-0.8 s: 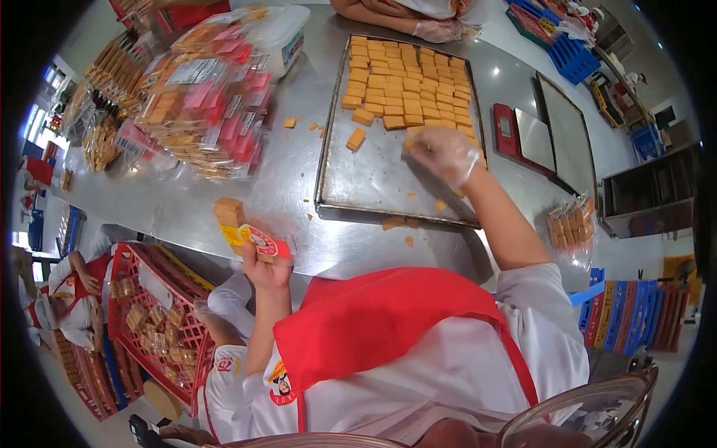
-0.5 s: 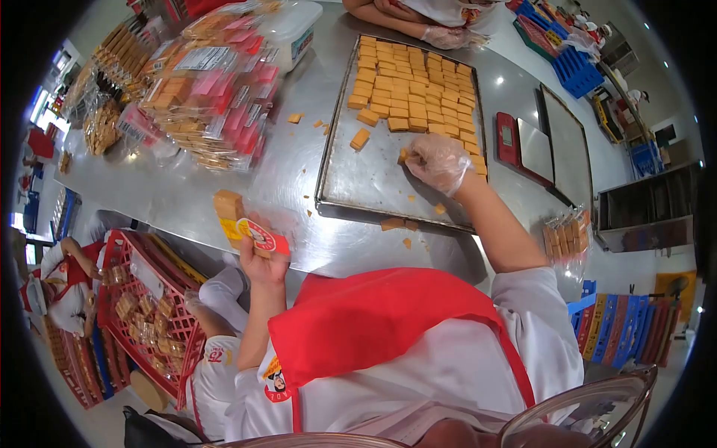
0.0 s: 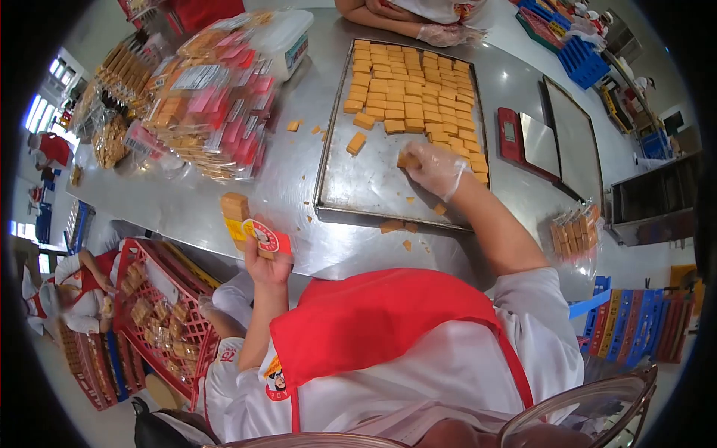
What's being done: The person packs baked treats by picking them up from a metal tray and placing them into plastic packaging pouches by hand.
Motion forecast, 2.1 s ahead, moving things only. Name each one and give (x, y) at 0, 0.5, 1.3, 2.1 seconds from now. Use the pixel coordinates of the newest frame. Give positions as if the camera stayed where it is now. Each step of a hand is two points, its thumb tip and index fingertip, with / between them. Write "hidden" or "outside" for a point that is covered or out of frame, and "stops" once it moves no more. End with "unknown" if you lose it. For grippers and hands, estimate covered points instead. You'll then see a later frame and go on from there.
clear biscuit pouch with red and yellow label: (250, 228) (248, 240) (210, 238) (243, 231)
small stack of golden biscuits: (409, 160) (413, 143) (347, 182) (282, 186)
left hand: (248, 241)/(253, 218) (243, 249)/(246, 225) (205, 264)/(206, 221) (251, 248)/(230, 208)
right hand: (412, 162)/(411, 152) (415, 149)/(417, 133) (350, 213)/(349, 158) (295, 213)/(293, 166)

